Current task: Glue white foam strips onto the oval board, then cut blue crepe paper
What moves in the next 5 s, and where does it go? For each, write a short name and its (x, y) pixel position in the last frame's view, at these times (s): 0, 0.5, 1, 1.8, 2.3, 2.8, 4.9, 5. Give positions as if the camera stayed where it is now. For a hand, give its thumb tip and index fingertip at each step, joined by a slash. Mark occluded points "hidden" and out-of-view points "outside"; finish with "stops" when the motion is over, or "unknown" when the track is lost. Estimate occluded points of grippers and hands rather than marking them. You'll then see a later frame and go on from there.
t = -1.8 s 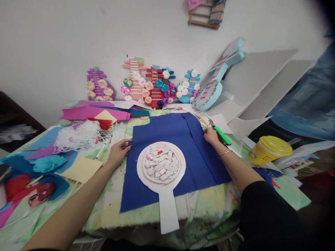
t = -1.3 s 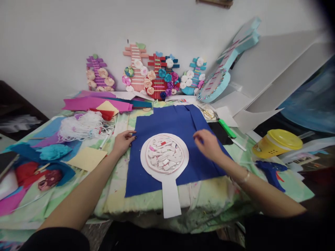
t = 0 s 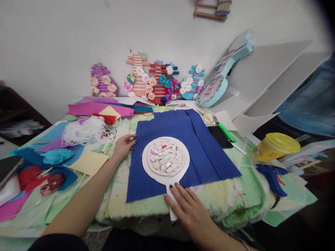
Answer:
blue crepe paper sheet: (178, 138) (179, 137) (178, 137) (173, 136) (170, 135) (166, 133) stops
white oval board with handle and foam strips: (166, 164) (168, 164) (168, 164) (173, 164) (174, 162) (165, 159) stops
left hand: (139, 141)/(137, 136) (141, 146)/(140, 136) (138, 145)/(138, 137) (135, 143)/(135, 136) (133, 142)/(134, 136) (128, 142)/(130, 138) unknown
right hand: (178, 207)/(166, 196) (180, 208)/(169, 196) (186, 209)/(175, 192) (193, 206)/(186, 189) (189, 216)/(184, 191) (193, 143)/(190, 141) (200, 127)/(202, 124) (200, 129)/(202, 125)

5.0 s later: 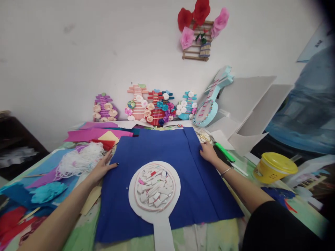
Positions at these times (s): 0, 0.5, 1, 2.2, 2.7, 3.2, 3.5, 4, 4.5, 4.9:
blue crepe paper sheet: (165, 159) (164, 160) (170, 161) (178, 167) (178, 164) (182, 167) (184, 166) (186, 173) (190, 175) (193, 180)
white oval board with handle and foam strips: (155, 195) (155, 195) (156, 194) (163, 193) (163, 194) (162, 195) (167, 195) (189, 193) (191, 191) (191, 191)
left hand: (120, 162)/(113, 149) (115, 174)/(109, 159) (129, 171)/(125, 154) (148, 184)/(151, 173) (132, 175)/(131, 170) (154, 181)/(147, 183) (156, 174)/(153, 181) (188, 171)/(185, 176) (190, 168)/(186, 173) (195, 164)/(191, 169)
right hand: (198, 150)/(200, 146) (188, 172)/(187, 172) outside/(153, 236) outside/(153, 239) (163, 235)/(162, 227) outside outside/(177, 241) outside/(191, 228) outside/(201, 226) outside/(195, 227)

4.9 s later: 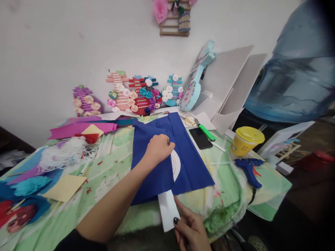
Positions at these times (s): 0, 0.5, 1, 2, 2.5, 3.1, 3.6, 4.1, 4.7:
blue crepe paper sheet: (166, 159) (156, 148) (151, 153) (149, 150) (142, 147) (144, 151) (146, 152) (146, 151) (148, 156)
white oval board with handle and foam strips: (174, 170) (163, 172) (168, 161) stops
left hand: (169, 144)/(166, 149) (161, 157)/(159, 160) (165, 167)/(164, 166) (162, 169)/(164, 167) (148, 154)/(152, 156) (122, 153)/(121, 155) (121, 154)/(122, 154) (148, 189)/(146, 172) (143, 187)/(146, 188)
right hand: (173, 217)/(172, 198) (149, 228)/(152, 205) (171, 176)/(166, 170) (144, 107)/(144, 109) (123, 113)/(125, 114) (124, 112)/(125, 112) (131, 112)/(134, 112) (146, 128)/(149, 129) (148, 135)/(151, 135)

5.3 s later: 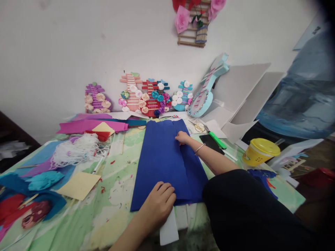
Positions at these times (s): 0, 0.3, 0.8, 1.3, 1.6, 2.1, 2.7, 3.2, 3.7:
white oval board with handle and foam strips: (169, 227) (169, 227) (167, 213) (145, 215) (143, 214) (146, 212) (144, 215) stops
left hand: (173, 198)/(176, 199) (177, 200)/(179, 202) (167, 215)/(157, 204) (147, 216)/(137, 213) (146, 215)/(136, 214) (148, 213)/(138, 212) (176, 201)/(176, 184) (184, 202)/(181, 185) (186, 204)/(181, 186)

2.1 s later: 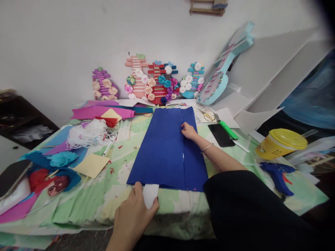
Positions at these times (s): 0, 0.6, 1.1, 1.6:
left hand: (152, 195)/(143, 193) (180, 187)/(181, 171) (187, 189)/(186, 173) (189, 191)/(186, 174)

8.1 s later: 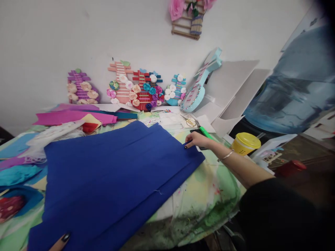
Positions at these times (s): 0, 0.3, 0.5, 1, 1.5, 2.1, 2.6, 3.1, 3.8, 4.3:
blue crepe paper sheet: (113, 174) (110, 176) (111, 174) (126, 133) (136, 68) (149, 128) (149, 141) (146, 151) (146, 163) (147, 159)
right hand: (186, 148)/(188, 146) (175, 142)/(179, 145) (173, 143)/(176, 144) (172, 105)/(174, 102) (189, 65)/(195, 65) (184, 122)/(187, 122) (201, 142)/(202, 142) (211, 169)/(213, 166) (202, 178)/(196, 172) (208, 175)/(210, 173)

